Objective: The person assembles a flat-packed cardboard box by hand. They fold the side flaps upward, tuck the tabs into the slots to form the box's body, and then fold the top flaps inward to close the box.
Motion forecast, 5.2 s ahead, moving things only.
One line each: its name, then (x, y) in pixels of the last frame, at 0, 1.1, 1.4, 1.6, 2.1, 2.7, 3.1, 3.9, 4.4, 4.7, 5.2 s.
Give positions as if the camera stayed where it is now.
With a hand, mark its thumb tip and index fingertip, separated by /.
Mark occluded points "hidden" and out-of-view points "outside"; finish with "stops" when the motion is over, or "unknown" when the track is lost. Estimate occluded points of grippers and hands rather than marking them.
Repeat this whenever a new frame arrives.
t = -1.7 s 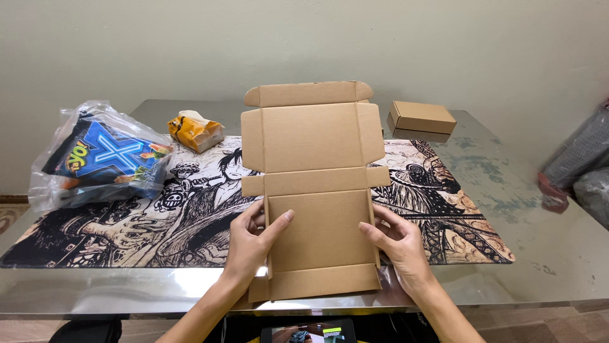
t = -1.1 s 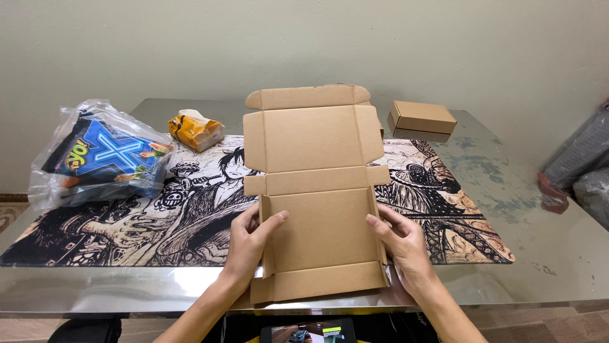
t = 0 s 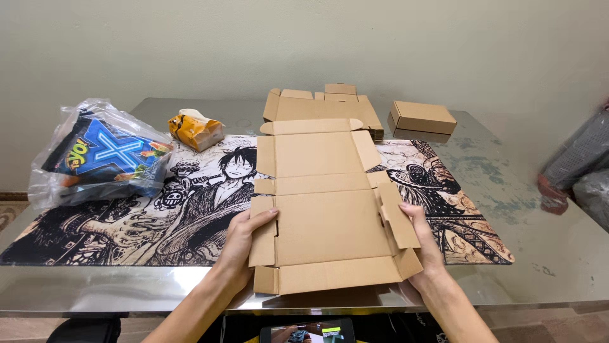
brown cardboard box blank: (324, 191) (325, 197) (328, 201) (328, 202) (328, 202) (328, 204) (328, 202) (329, 204) (336, 211) stops
left hand: (276, 217)/(281, 214) (282, 220)/(283, 213) (283, 220)/(283, 214) (284, 220)/(284, 214) (285, 220)/(285, 216) (285, 220)/(285, 217) (285, 221)/(285, 212) (286, 224)/(277, 199) (291, 231)/(290, 206) (291, 231)/(293, 206) (288, 217)/(283, 208)
right hand: (404, 207)/(392, 212) (391, 213)/(393, 203) (381, 223)/(384, 200) (382, 224)/(397, 201) (380, 226)/(384, 196) (380, 228)/(376, 198) (381, 226)/(378, 198) (383, 222)/(393, 187) (384, 220)/(385, 195) (384, 220)/(384, 196) (382, 220)/(377, 209)

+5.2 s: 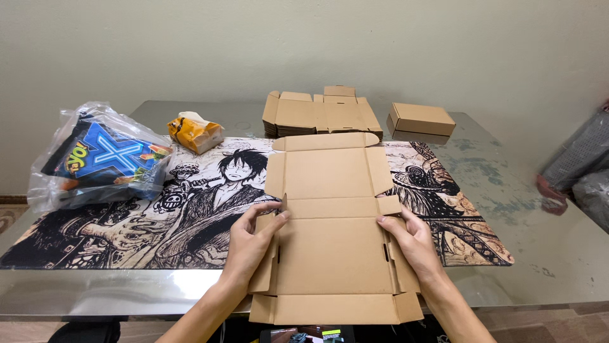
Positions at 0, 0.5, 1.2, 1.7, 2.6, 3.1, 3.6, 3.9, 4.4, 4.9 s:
brown cardboard box blank: (332, 217) (328, 220) (323, 226) (324, 235) (323, 234) (323, 235) (322, 236) (323, 236) (325, 237) (327, 240)
left hand: (286, 219)/(282, 210) (277, 218)/(275, 206) (277, 216)/(266, 233) (281, 220)/(266, 238) (267, 209)/(279, 222) (271, 213)/(273, 205) (278, 219)/(258, 201) (284, 221)/(266, 197) (285, 226)/(281, 197) (284, 228)/(279, 201)
right hand: (381, 222)/(376, 210) (374, 230)/(378, 206) (385, 218)/(380, 197) (387, 214)/(376, 194) (374, 226)/(370, 197) (369, 233)/(368, 204) (369, 229)/(369, 198) (368, 232)/(369, 202) (368, 233)/(367, 206) (371, 223)/(380, 184)

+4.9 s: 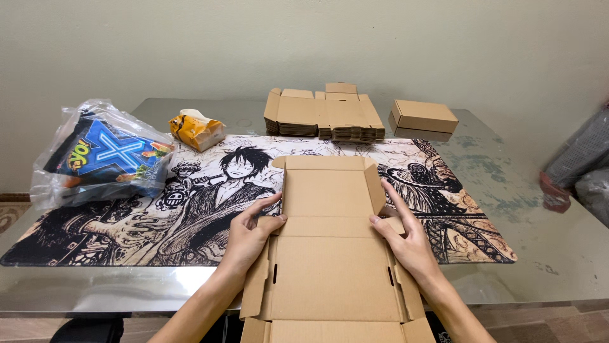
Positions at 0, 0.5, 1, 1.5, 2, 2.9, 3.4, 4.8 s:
brown cardboard box blank: (328, 237) (329, 239) (330, 238) (330, 240) (331, 242) (329, 265) (334, 281) (333, 284)
left hand: (286, 225)/(280, 198) (274, 208)/(273, 205) (272, 218)/(277, 209) (272, 218)/(280, 213) (272, 215)/(276, 207) (278, 215)/(280, 219) (290, 220)/(289, 225) (289, 227)/(279, 190)
right hand: (373, 220)/(382, 180) (385, 213)/(383, 195) (390, 213)/(385, 202) (392, 211)/(385, 203) (393, 213)/(385, 203) (386, 211)/(378, 207) (388, 221)/(389, 197) (380, 225)/(385, 193)

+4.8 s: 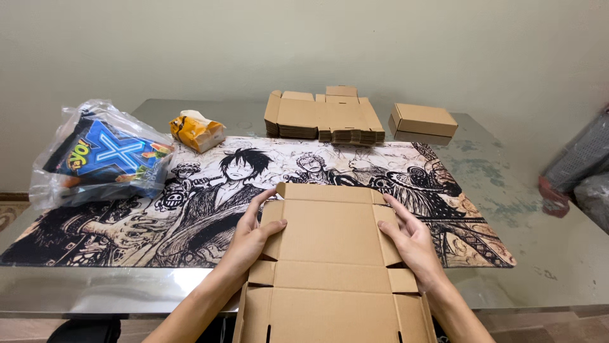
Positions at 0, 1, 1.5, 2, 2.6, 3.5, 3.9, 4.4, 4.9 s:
brown cardboard box blank: (332, 288) (332, 291) (327, 247) (313, 209) (319, 208) (326, 208) stops
left hand: (288, 229)/(279, 193) (289, 231)/(287, 186) (264, 221)/(239, 195) (247, 212)/(226, 198) (224, 210)/(226, 219) (239, 214)/(232, 202) (237, 211)/(227, 199) (240, 209)/(233, 202) (238, 203)/(230, 205)
right hand: (379, 228)/(384, 197) (373, 230)/(373, 201) (417, 204)/(394, 197) (379, 222)/(379, 222) (393, 216)/(393, 217) (400, 214)/(390, 214) stops

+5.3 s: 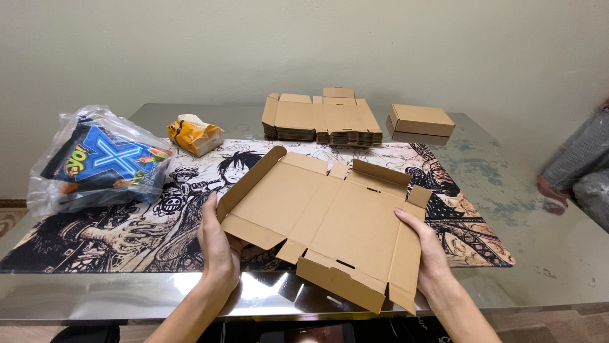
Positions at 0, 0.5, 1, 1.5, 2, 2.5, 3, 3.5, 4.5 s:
brown cardboard box blank: (324, 212) (324, 214) (324, 215) (324, 222) (325, 226) (325, 227) (325, 224) (320, 211) (322, 216)
left hand: (213, 201)/(227, 203) (220, 205)/(228, 199) (216, 199)/(224, 193) (244, 200)/(251, 202) (303, 240)/(298, 205) (294, 241)/(298, 204) (289, 231)/(293, 232) (292, 230)/(286, 227) (311, 250)/(301, 260)

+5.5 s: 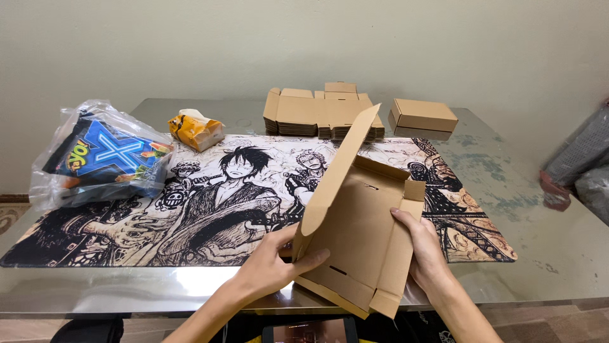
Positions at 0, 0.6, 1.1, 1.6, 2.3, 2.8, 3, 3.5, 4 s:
brown cardboard box blank: (328, 215) (340, 216) (344, 217) (319, 204) (295, 187) (312, 203) (313, 204) (321, 201) (319, 197)
left hand: (326, 256)/(328, 251) (333, 271)/(336, 222) (328, 271)/(327, 214) (298, 235)/(295, 216) (286, 223)/(290, 222) (306, 227)/(312, 208) (314, 238)/(315, 212) (322, 251)/(308, 206) (311, 239)/(301, 198)
right hand: (394, 215)/(389, 213) (399, 214)/(402, 216) (401, 205)/(382, 205) (400, 203)/(385, 202) (372, 222)/(377, 189) (361, 237)/(364, 194) (357, 244)/(364, 195) (362, 233)/(376, 189) (351, 234)/(372, 192)

